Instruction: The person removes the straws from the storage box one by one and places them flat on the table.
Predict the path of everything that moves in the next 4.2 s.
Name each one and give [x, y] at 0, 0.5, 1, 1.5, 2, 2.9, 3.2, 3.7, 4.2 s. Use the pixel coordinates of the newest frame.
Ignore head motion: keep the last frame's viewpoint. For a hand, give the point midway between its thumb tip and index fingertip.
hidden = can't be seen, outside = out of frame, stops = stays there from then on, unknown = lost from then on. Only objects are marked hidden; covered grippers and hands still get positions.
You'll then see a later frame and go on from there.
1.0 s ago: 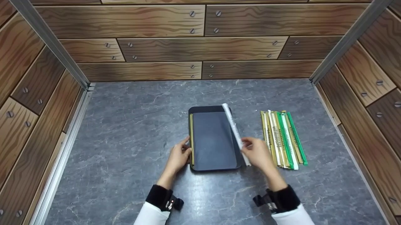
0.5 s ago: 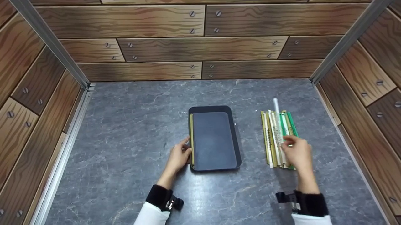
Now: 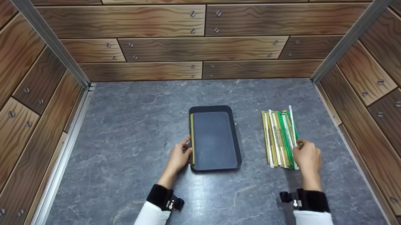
yellow wrapped straw: [192, 139] [192, 139] [192, 139] [192, 139] [204, 138] [208, 138] [210, 137] [216, 137] [254, 126]
right hand: [299, 146] [277, 142] [220, 153] [204, 160] [214, 157] [226, 153] [224, 151] [233, 151] [265, 144]

